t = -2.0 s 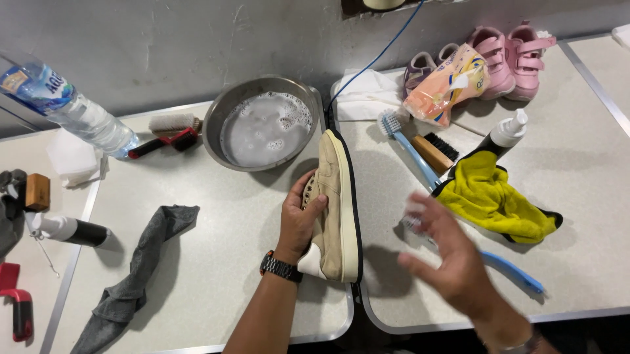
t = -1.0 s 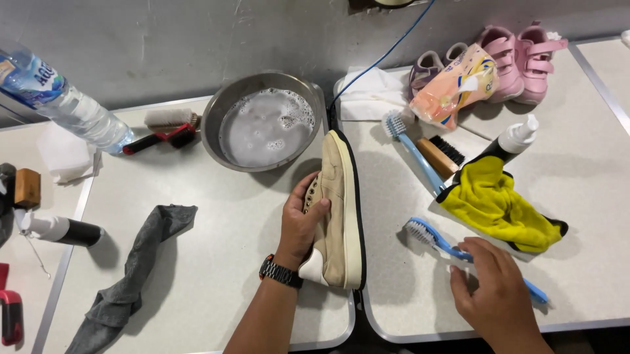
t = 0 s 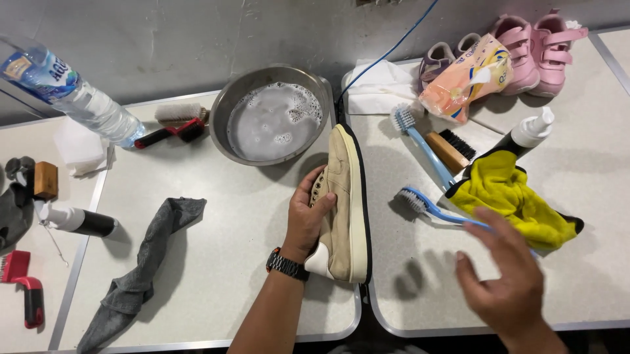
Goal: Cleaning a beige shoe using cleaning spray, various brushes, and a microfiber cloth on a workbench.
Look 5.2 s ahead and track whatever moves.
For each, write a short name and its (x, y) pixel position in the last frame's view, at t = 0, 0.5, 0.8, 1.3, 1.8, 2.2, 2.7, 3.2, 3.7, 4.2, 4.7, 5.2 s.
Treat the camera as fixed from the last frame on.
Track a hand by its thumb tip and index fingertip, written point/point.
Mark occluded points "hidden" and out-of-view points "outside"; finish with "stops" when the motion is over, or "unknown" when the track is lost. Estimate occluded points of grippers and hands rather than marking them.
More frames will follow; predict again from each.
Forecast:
curved blue long-handled brush: (465, 221) (465, 221) (459, 238) (413, 181) (394, 153) (417, 251) (403, 205) (416, 278) (411, 262) (423, 290) (420, 227) (402, 159)
left hand: (333, 193)/(325, 169) (330, 196)/(323, 167) (329, 196)/(324, 166) (321, 215)/(320, 164) (322, 212)/(322, 164) (324, 203)/(323, 164) (327, 204)/(324, 164) (338, 194)/(324, 172) stops
right hand: (460, 252)/(470, 223) (428, 245)/(462, 199) (442, 233)/(439, 227) (380, 164)/(371, 154) (365, 138)/(357, 124) (399, 245)/(384, 218) (381, 195)/(377, 171) (392, 271)/(388, 241) (390, 247)/(385, 227) (393, 278)/(388, 256) (386, 214)/(387, 198) (364, 137)/(368, 130)

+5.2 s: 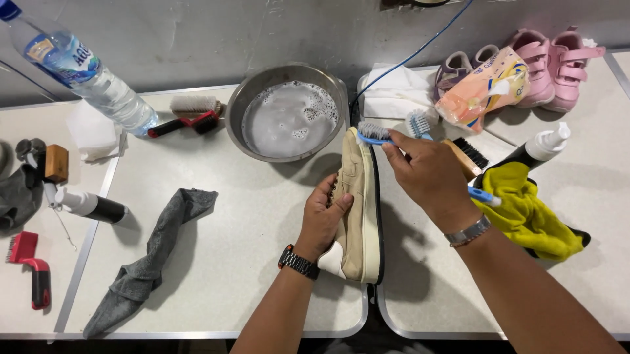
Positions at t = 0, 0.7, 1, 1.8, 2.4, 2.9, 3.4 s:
curved blue long-handled brush: (428, 165) (421, 144) (436, 194) (490, 261) (493, 235) stops
yellow microfiber cloth: (527, 211) (527, 211) (527, 211) (527, 211) (511, 194) (348, 204) (344, 133)
right hand: (386, 141)/(389, 133) (384, 126)/(385, 119) (397, 179)/(395, 165) (460, 253)/(454, 230) (529, 206)/(529, 188) (363, 209)/(355, 183) (354, 131)/(361, 144)

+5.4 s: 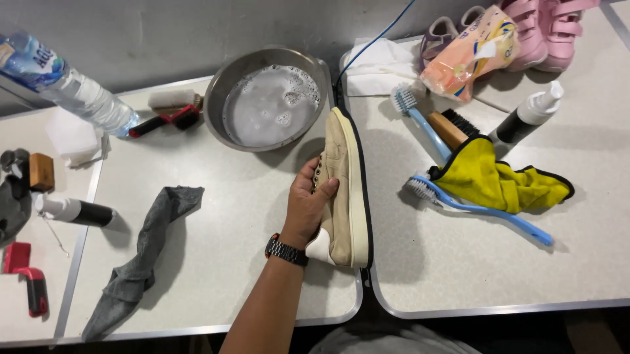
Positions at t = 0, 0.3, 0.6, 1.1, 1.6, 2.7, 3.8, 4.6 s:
beige sneaker: (345, 190) (342, 191) (344, 193) (343, 192) (341, 193) (331, 196) (350, 203) (352, 204)
left hand: (331, 178)/(323, 158) (330, 180)/(322, 160) (333, 183)/(322, 161) (332, 182)/(323, 160) (332, 181)/(322, 160) (311, 179)/(314, 161) (343, 190)/(337, 171) (345, 191)/(338, 171)

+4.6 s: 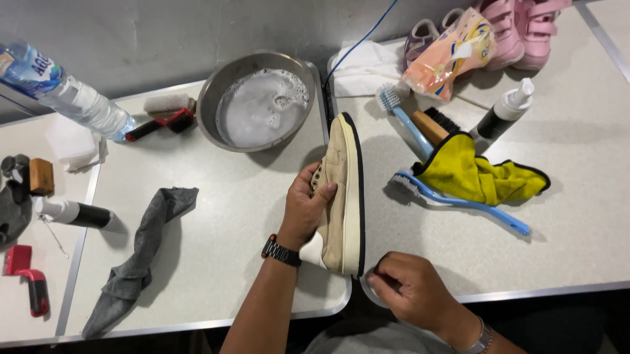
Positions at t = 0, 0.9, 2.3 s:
right hand: (369, 278)/(377, 285) (382, 268)/(378, 267) (385, 272)/(377, 271)

